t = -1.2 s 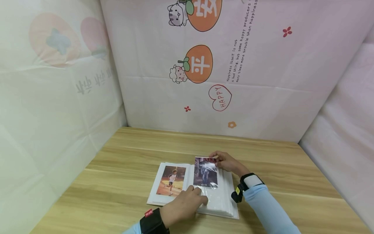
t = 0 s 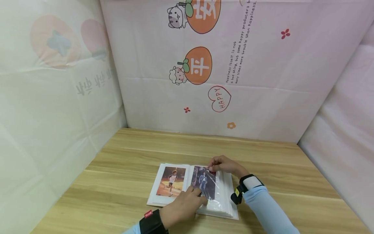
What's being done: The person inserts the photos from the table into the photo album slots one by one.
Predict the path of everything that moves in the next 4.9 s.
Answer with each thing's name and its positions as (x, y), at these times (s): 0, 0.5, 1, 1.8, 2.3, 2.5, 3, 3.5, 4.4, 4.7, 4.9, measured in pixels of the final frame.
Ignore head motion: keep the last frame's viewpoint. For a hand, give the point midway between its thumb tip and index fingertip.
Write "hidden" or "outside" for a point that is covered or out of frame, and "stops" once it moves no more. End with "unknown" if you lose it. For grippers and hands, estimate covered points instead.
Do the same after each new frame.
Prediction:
left hand: (205, 210) (205, 210) (205, 210) (205, 209) (205, 207) (205, 207) (204, 208) (205, 206) (194, 192) (177, 180) (174, 170)
right hand: (213, 168) (212, 170) (213, 169) (222, 172) (232, 178) (235, 182) (236, 187) stops

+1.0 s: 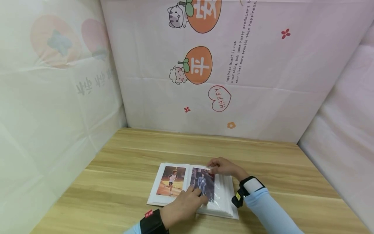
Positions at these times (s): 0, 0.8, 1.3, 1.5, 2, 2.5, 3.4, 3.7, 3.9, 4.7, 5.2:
left hand: (205, 209) (205, 208) (205, 207) (205, 207) (205, 207) (205, 206) (194, 192) (178, 179) (174, 170) (171, 166) (170, 168)
right hand: (213, 169) (222, 171) (232, 178) (235, 181) (236, 186) stops

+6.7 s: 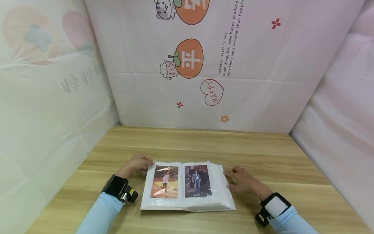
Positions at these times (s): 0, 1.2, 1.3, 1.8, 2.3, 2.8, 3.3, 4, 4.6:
white photo album: (186, 187) (187, 185) (187, 185) (189, 185) (190, 183) (195, 184) (201, 187) (204, 185) hidden
left hand: (157, 164) (157, 158) (158, 157) (163, 154) (166, 153) (175, 162) (181, 172) (199, 188) unknown
right hand: (230, 178) (231, 181) (232, 182) (235, 188) (233, 188) (234, 187) stops

